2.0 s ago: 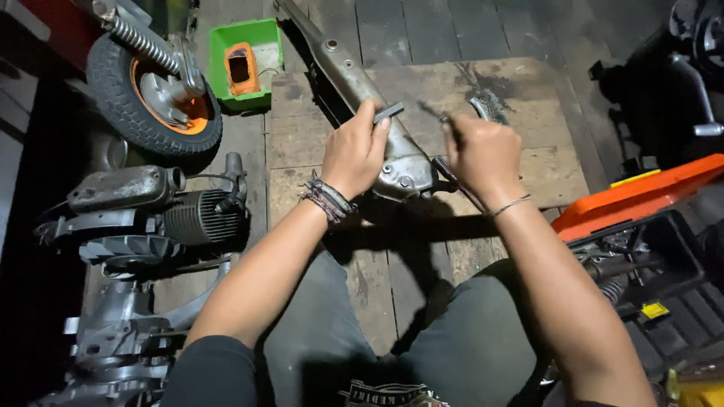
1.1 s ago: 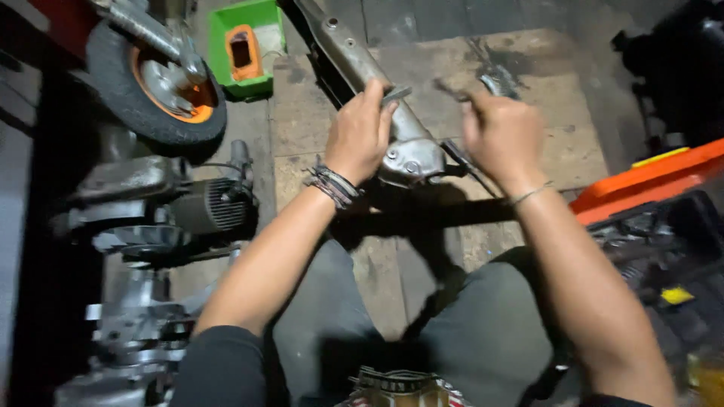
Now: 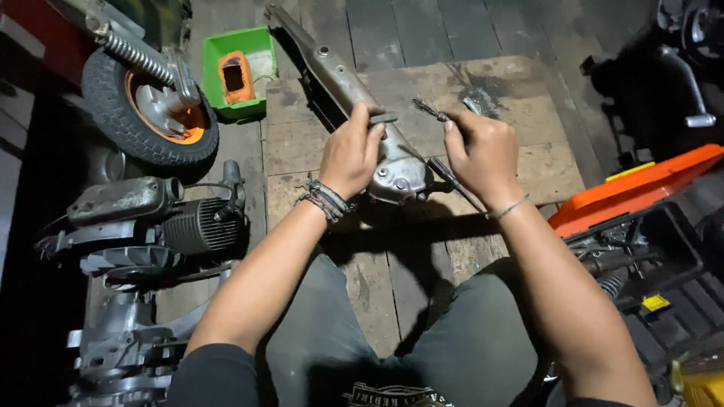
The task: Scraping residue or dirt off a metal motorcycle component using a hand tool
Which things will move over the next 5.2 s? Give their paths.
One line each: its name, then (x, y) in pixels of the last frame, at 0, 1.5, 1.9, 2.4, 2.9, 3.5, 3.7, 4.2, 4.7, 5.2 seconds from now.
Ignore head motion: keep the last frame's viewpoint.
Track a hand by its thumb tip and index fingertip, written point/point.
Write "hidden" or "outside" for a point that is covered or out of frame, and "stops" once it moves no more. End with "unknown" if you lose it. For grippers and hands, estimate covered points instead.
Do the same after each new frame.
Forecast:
small hexagonal metal bar: (381, 118) (386, 115) (389, 117) (384, 112) (385, 119) (390, 118) (387, 115) (383, 116) (418, 135) (417, 135)
small frayed wire brush: (441, 116) (436, 128) (443, 119) (432, 131) (432, 123) (441, 113) (441, 118) (428, 127) (438, 99) (436, 101)
left hand: (384, 127)/(383, 116) (386, 125)/(386, 112) (390, 127)/(387, 113) (382, 122)/(381, 109) (387, 126)/(387, 112) (389, 127)/(390, 112) (385, 124)/(385, 108) (384, 124)/(387, 106) (416, 140)/(421, 127) (416, 148)/(411, 140)
right hand: (447, 126)/(443, 121) (441, 139)/(439, 135) (454, 125)/(446, 123) (437, 141)/(435, 136) (440, 131)/(433, 125) (451, 122)/(441, 115) (445, 126)/(441, 123) (435, 135)/(428, 130) (446, 111)/(433, 106) (443, 112)/(434, 107)

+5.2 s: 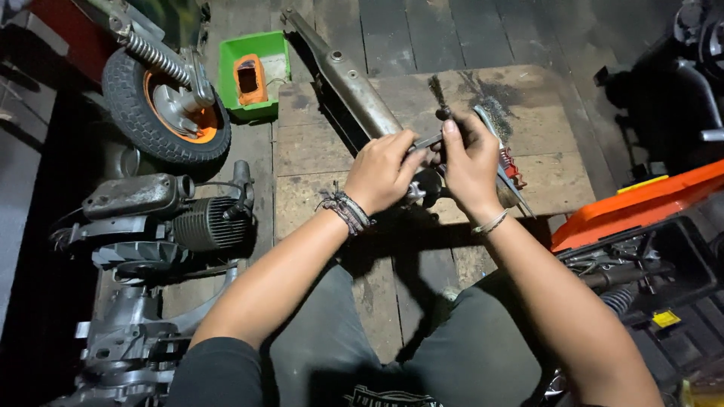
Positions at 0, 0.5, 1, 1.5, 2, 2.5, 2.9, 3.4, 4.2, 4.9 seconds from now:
small hexagonal metal bar: (425, 142) (397, 118) (396, 119) (392, 114) (388, 111) (397, 114) (401, 115) (396, 114) (421, 136) (403, 127)
small frayed wire brush: (445, 110) (446, 123) (452, 117) (436, 127) (451, 117) (429, 130) (445, 123) (452, 118) (446, 114) (448, 123)
left hand: (424, 155)/(419, 147) (391, 131)/(387, 127) (390, 131)/(388, 128) (386, 129)/(386, 127) (382, 123)/(382, 112) (394, 127)/(388, 117) (395, 129)/(389, 116) (393, 128)/(387, 115) (420, 147)/(418, 130) (399, 141)/(394, 136)
right hand: (452, 120)/(443, 115) (448, 131)/(452, 134) (459, 126)/(454, 119) (439, 137)/(443, 136) (456, 129)/(454, 121) (433, 143)/(435, 137) (445, 135)/(449, 131) (460, 128)/(453, 120) (443, 125)/(446, 131) (450, 127)/(450, 129)

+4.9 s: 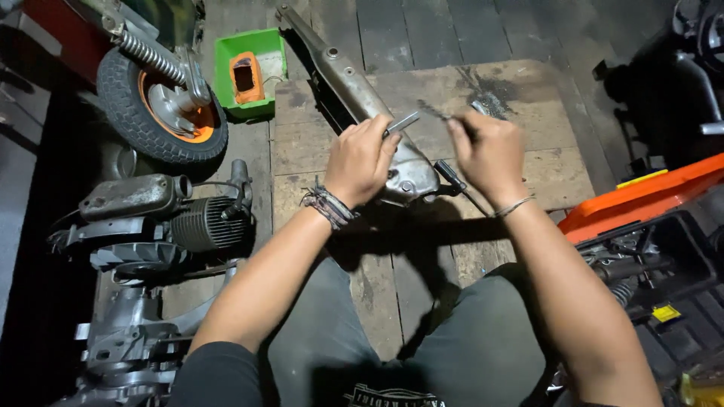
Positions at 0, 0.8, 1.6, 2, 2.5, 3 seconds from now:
small hexagonal metal bar: (402, 123) (382, 108) (384, 114) stops
small frayed wire brush: (447, 119) (454, 111) (440, 124) (433, 127) (440, 121) (440, 121)
left hand: (397, 138)/(392, 133) (379, 120)/(378, 113) (380, 125)/(384, 125) (381, 123)/(389, 135) (383, 125)/(390, 124) (380, 120)/(385, 132)
right hand: (449, 123)/(448, 125) (463, 120)/(460, 117) (447, 130)/(445, 129) (439, 134)/(437, 134) (444, 129)/(446, 129) (453, 124)/(457, 143)

